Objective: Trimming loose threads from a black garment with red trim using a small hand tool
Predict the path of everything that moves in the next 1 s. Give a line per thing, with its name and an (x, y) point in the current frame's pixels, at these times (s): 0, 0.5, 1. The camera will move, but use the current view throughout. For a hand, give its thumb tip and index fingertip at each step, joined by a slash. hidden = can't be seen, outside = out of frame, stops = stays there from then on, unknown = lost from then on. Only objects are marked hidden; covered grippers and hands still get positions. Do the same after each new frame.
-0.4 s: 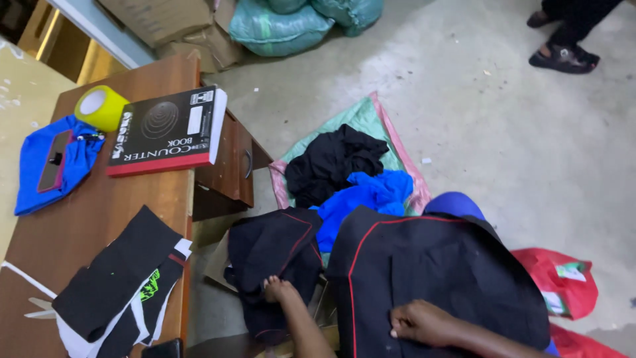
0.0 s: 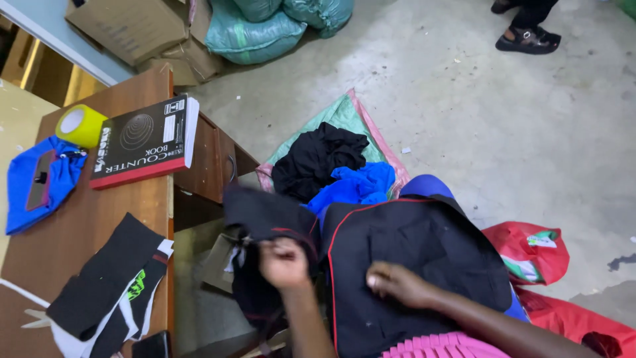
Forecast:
black garment with red trim: (270, 239) (428, 279) (442, 293)
small thread snips: hidden (362, 321) (374, 326)
left hand: (289, 252)/(286, 262) (385, 337)/(385, 335) (396, 331)/(396, 336)
right hand: (370, 283)/(371, 287) (432, 314)/(419, 299) (463, 337)/(460, 295)

